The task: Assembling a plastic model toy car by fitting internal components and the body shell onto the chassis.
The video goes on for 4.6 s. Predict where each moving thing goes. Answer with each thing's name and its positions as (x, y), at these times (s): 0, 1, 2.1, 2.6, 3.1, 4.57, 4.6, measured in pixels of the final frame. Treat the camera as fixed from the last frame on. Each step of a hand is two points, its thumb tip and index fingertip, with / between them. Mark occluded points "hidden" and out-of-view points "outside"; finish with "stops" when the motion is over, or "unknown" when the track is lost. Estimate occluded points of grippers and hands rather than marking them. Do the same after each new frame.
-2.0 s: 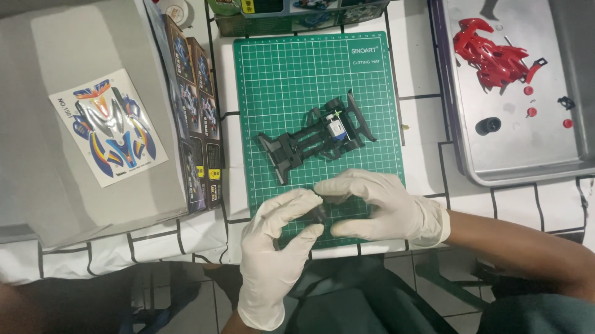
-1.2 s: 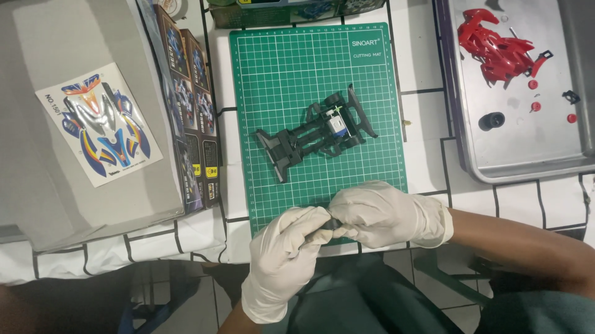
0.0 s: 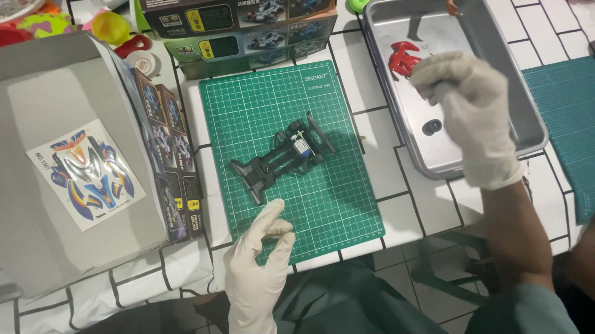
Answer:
black toy wheel: hidden hidden (304, 193) (290, 193) stops
left hand: (289, 233)/(277, 207) (284, 240)/(280, 219) (267, 222)/(280, 211) (284, 212)/(284, 208) (278, 211)/(284, 212) (280, 213)/(279, 204) (280, 214)/(278, 205)
right hand: (441, 90)/(422, 89) (448, 34)/(442, 41) (298, 207)/(295, 183) (296, 198)/(286, 173) (299, 199)/(292, 184) (294, 203)/(289, 191) (294, 203)/(289, 192)

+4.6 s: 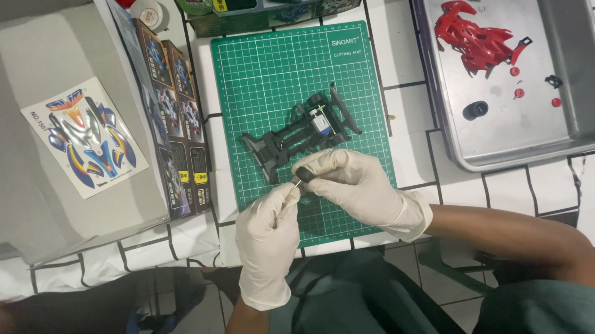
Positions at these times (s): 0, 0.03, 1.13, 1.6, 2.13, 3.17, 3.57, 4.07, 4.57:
black toy car chassis with motor: (300, 134) (300, 134) (300, 134) (300, 134) (286, 142) (314, 166) (309, 178) (322, 172) (323, 171)
black toy wheel: (305, 174) (305, 174) (308, 179) (362, 88) (345, 117) (370, 179) (378, 149) (357, 125) (346, 123)
thin metal axle: (297, 185) (296, 185) (302, 188) (341, 108) (331, 154) (348, 159) (356, 161) hidden hidden
left hand: (294, 195)/(293, 185) (294, 196)/(293, 186) (304, 200)/(297, 189) (286, 176)/(247, 153) (269, 177)/(242, 164) (277, 204)/(277, 185) (303, 192)/(252, 167) (332, 177)/(313, 172) (332, 171)/(323, 161)
right hand: (310, 187)/(306, 174) (311, 188)/(306, 175) (316, 192)/(313, 179) (366, 96)/(366, 83) (352, 124)/(348, 109) (375, 174)/(369, 170) (376, 157)/(378, 147) (365, 131)/(364, 125) (358, 135)/(354, 124)

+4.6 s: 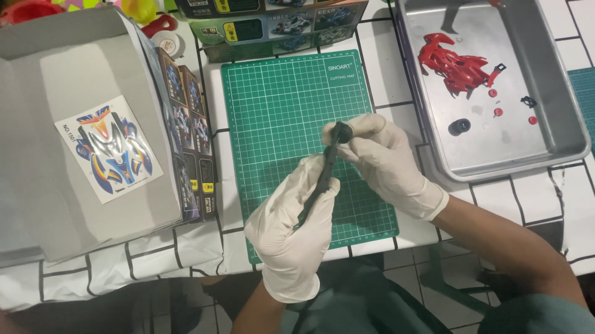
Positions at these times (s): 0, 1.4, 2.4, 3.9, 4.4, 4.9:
black toy car chassis with motor: (323, 176) (301, 153) (308, 183) (310, 193) stops
black toy wheel: (342, 134) (334, 153) hidden hidden hidden hidden
black toy wheel: (459, 127) (459, 127) (466, 121) (322, 163) stops
left hand: (330, 175)/(322, 165) (311, 159)/(282, 139) (330, 213)/(291, 161) (330, 219)/(313, 170) (327, 216)/(314, 168) (321, 221)/(317, 169)
right hand: (353, 144)/(349, 134) (340, 157)/(344, 157) (464, 128)/(461, 124) (327, 168)/(322, 161) (329, 166)/(321, 159) (324, 170)/(316, 158)

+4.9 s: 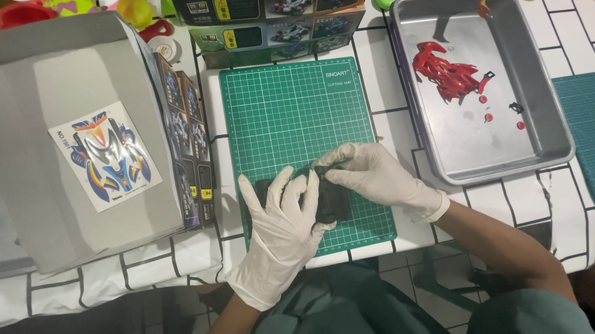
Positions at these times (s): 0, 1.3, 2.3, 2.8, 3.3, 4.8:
black toy car chassis with motor: (305, 199) (300, 193) (305, 191) (297, 179) (296, 179) (298, 196)
black toy wheel: (321, 171) hidden hidden (335, 180) (334, 182) hidden
small black plastic clip: (489, 75) (489, 75) (489, 75) (487, 74) (485, 74) (363, 130)
left hand: (319, 226)/(316, 176) (310, 232)/(269, 168) (301, 221)/(276, 174) (295, 221)/(252, 171) (291, 220)/(248, 170) (282, 232)/(247, 184)
right hand: (322, 176)/(314, 164) (323, 220)/(311, 157) (329, 221)/(322, 145) (463, 63)/(452, 56) (497, 88)/(486, 70) (360, 143)/(352, 120)

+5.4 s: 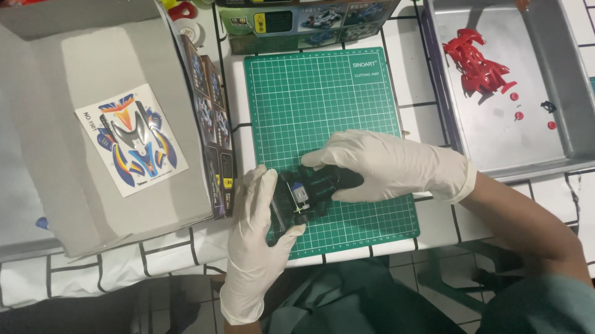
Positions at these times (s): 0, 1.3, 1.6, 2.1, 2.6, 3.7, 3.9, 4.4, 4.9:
black toy car chassis with motor: (314, 186) (315, 192) (313, 192) (313, 192) (317, 192) (293, 163) (302, 152) (318, 157) (342, 162)
black toy wheel: hidden hidden hidden hidden hidden (318, 137) (317, 121) (312, 122) (322, 132)
red car body shell: (477, 66) (477, 66) (477, 66) (477, 66) (477, 66) (475, 61) (476, 63) (485, 56) (493, 52)
left hand: (300, 224)/(270, 172) (302, 223)/(268, 173) (301, 223)/(268, 173) (302, 223)/(268, 174) (302, 226)/(269, 173) (333, 216)/(279, 192) (358, 234)/(310, 195) (362, 240)/(339, 207) (314, 192)/(293, 153)
right hand: (330, 194)/(305, 162) (327, 189)/(308, 166) (336, 185)/(313, 170) (327, 186)/(310, 175) (334, 189)/(316, 165) (493, 88)/(503, 66) (498, 91)/(507, 71) (521, 75)/(526, 55) (532, 71)/(547, 43)

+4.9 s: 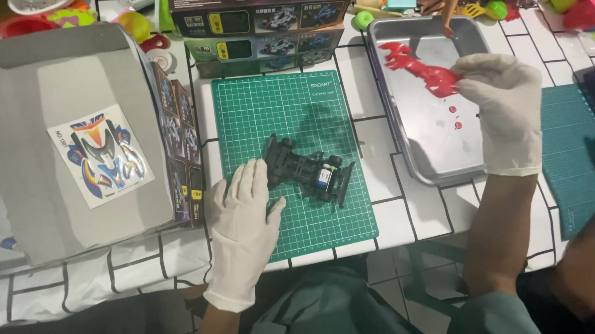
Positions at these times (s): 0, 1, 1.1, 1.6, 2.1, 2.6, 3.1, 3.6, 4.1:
black toy car chassis with motor: (305, 170) (293, 188) (292, 186) (299, 180) (300, 182) stops
red car body shell: (423, 71) (289, 178) (289, 176) (293, 173) (292, 174) (294, 176) stops
left hand: (280, 198)/(260, 163) (279, 211)/(244, 160) (280, 209)/(243, 160) (282, 221)/(248, 159) (280, 215)/(250, 160) (280, 217)/(252, 161) (281, 215)/(249, 160) (280, 218)/(251, 161) (280, 216)/(265, 169)
right hand: (455, 85)/(463, 63) (329, 162)/(320, 161) (329, 164)/(321, 161) (336, 164)/(325, 161) (334, 164)/(323, 164) (335, 163)/(326, 163) (332, 164)/(323, 164) (329, 173)/(319, 169) (329, 172)/(321, 170)

